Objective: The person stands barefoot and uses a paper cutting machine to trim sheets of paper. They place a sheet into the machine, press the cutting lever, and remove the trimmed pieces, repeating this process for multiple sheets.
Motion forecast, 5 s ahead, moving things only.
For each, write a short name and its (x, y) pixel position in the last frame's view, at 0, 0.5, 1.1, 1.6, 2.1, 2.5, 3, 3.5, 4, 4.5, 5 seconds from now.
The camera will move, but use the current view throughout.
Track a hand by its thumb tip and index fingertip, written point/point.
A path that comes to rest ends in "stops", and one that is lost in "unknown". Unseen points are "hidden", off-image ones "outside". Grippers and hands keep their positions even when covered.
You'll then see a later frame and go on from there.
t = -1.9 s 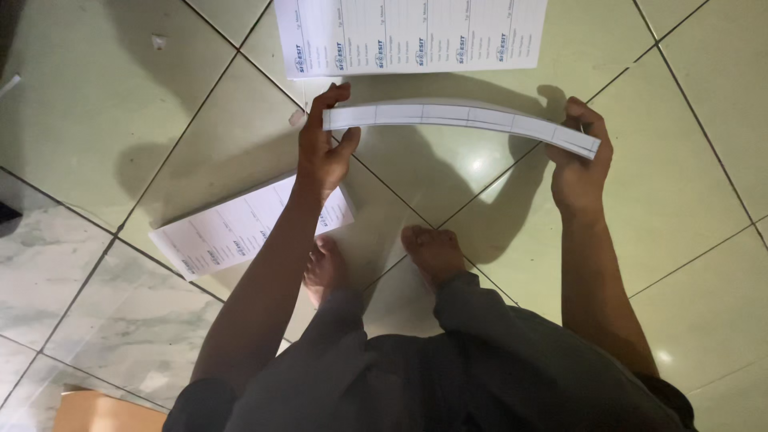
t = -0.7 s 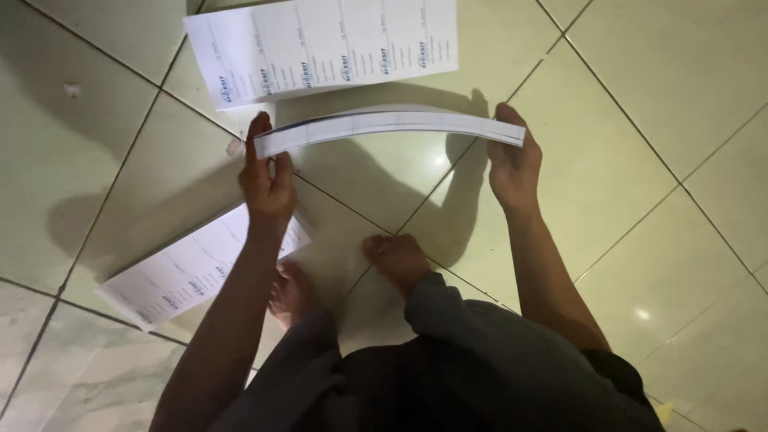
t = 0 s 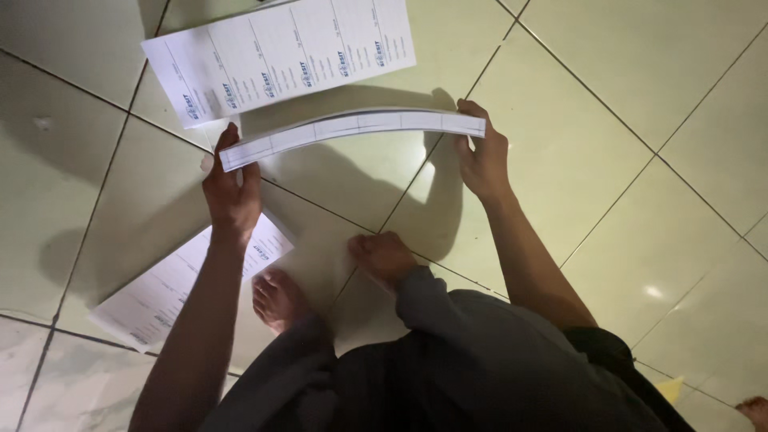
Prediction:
long stack of printed sheets: (354, 122) (358, 112) (364, 165) (300, 182) hidden hidden hidden hidden hidden hidden hidden
left hand: (249, 165)/(234, 135) (253, 164)/(247, 143) (228, 197)/(234, 187) outside/(50, 174) unknown
right hand: (465, 136)/(465, 110) (468, 137)/(466, 116) (486, 169)/(479, 145) (606, 163)/(595, 92) unknown

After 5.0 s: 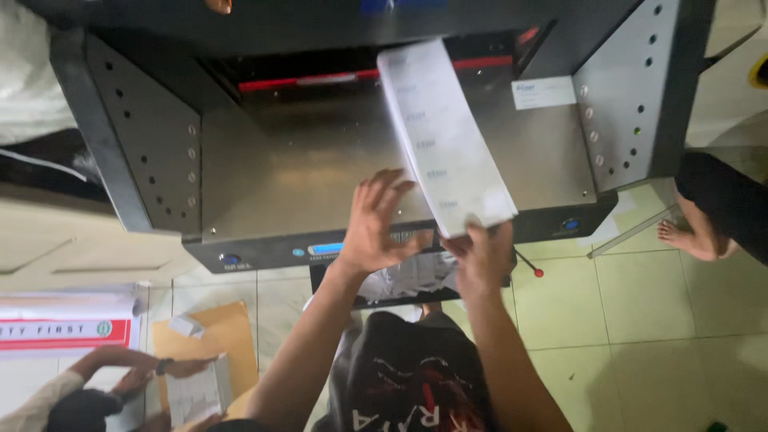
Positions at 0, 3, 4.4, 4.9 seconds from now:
long stack of printed sheets: (444, 138) (325, 200) stops
small stack of printed cards: hidden outside (524, 154) (524, 157)
left hand: (424, 236)/(414, 188) outside (491, 171)/(499, 137) (496, 180)/(503, 139)

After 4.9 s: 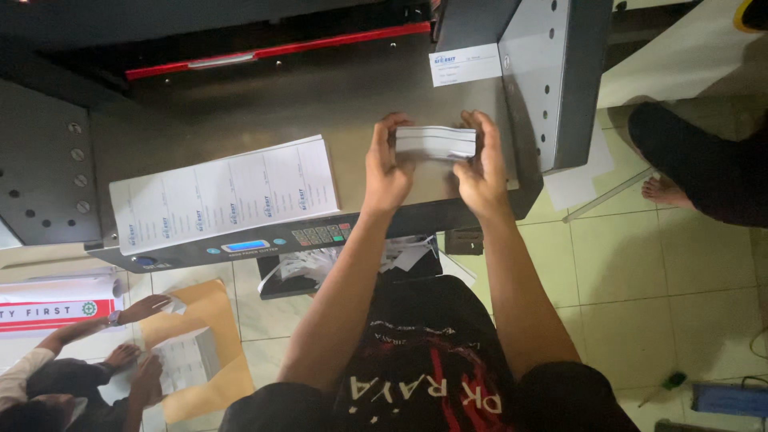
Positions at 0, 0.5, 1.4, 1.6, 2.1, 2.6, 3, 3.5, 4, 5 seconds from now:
small stack of printed cards: (436, 142) (424, 145) (360, 136) (339, 85) (328, 46) (336, 46) (334, 48) (330, 41) (326, 42) (333, 39)
left hand: (409, 167)/(408, 123) (410, 168)/(415, 137) (342, 140)/(342, 116) (300, 92)/(293, 64) (293, 57)/(295, 37) (304, 57)/(299, 58) (304, 57)/(296, 55) (304, 65)/(288, 29) (282, 65)/(272, 48) (141, 316)/(141, 314)
right hand: (457, 166)/(476, 123) (441, 166)/(443, 113) (372, 146)/(375, 126) (354, 95)/(365, 103) (336, 38)/(350, 37) (316, 54)/(352, 41) (325, 46)/(353, 53) (355, 64)/(369, 29) (358, 66)/(355, 62) (506, 240)/(522, 245)

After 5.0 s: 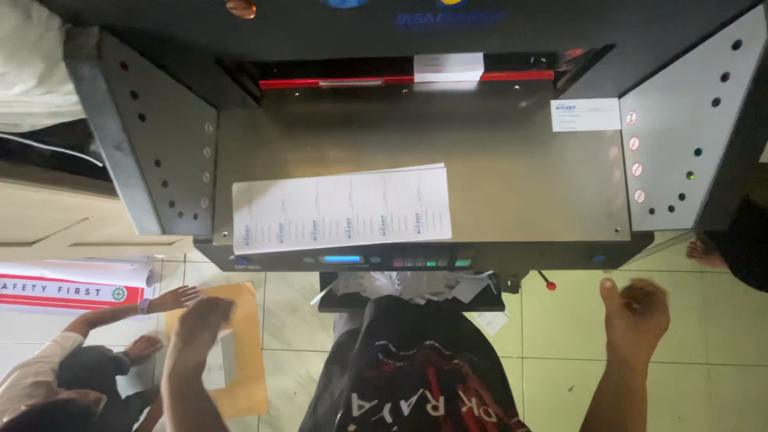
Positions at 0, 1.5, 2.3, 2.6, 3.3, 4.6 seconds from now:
left hand: (232, 316)/(230, 313) (235, 271)/(215, 257) (235, 271)/(216, 259) (235, 271)/(216, 258) (235, 272)/(217, 259) (242, 273)/(218, 258)
right hand: (605, 288)/(623, 295) (597, 266)/(611, 253) (596, 269)/(611, 255) (596, 269)/(612, 253) (596, 269)/(612, 250) (587, 269)/(615, 245)

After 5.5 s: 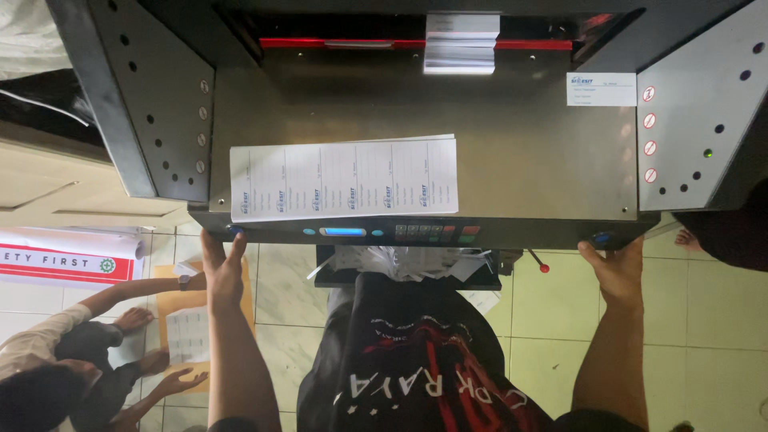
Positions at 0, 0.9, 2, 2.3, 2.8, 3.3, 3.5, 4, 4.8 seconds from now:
small stack of printed cards: (462, 28) (460, 30) (567, 167) (570, 210) (569, 235) (613, 241) (622, 243) (636, 249) (594, 244)
bunch of paper offcuts: (458, 59) (457, 65) (476, 74) (484, 75) (483, 124) (522, 182) (527, 224) (489, 273) hidden
thin bunch of printed cards: hidden hidden (505, 40) (507, 41) (530, 103) (546, 168) (552, 208) (506, 262) (449, 259)
left hand: (243, 240)/(222, 221) (430, 40)/(413, 11) (469, 91)/(475, 59) (496, 61)/(482, 42) (509, 138)/(509, 96) (513, 178)/(524, 169) (514, 210)/(540, 199) (465, 273)/(490, 260) (432, 292)/(427, 257)
right hand: (584, 252)/(620, 217) (492, 24)/(498, 27) (589, 186)/(592, 187) (591, 231)/(593, 221) (588, 255)/(588, 242) (633, 260)/(633, 246) (644, 260)/(640, 244) (659, 269)/(649, 245) (615, 263)/(611, 248)

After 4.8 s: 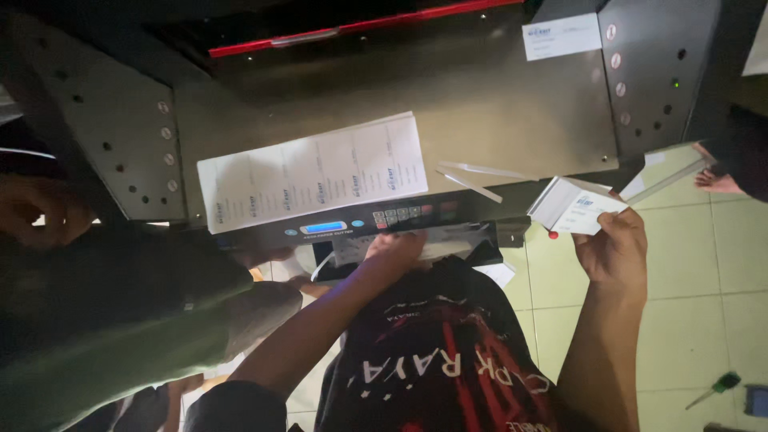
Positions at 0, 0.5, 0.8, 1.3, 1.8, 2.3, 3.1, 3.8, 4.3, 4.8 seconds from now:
small stack of printed cards: (577, 206) (538, 217) (487, 246) (468, 263) (549, 264) (550, 253) (530, 204) (398, 161) (515, 167) (525, 167)
thin bunch of printed cards: (442, 244) (429, 241) (433, 228) (446, 218) (474, 192) (491, 220) hidden hidden hidden hidden
thin white paper strips: (478, 178) (478, 178) (478, 178) (478, 178) (478, 178) (478, 178) (478, 178) (454, 236) hidden hidden
left hand: (429, 278)/(419, 245) (423, 258)/(416, 245) (433, 243)/(422, 235) (453, 247)/(434, 240) (450, 212)/(451, 206) (482, 242)/(489, 206) (507, 227)/(501, 188) (374, 193)/(367, 163) (493, 196)/(486, 170) (500, 191)/(503, 141)
right hand: (601, 223)/(596, 208) (559, 225)/(552, 209) (509, 252)/(492, 236) (498, 266)/(484, 247) (582, 279)/(577, 257) (586, 258)/(577, 238) (572, 222)/(578, 195) (476, 239)/(468, 235) (527, 209)/(570, 128) (542, 186)/(558, 133)

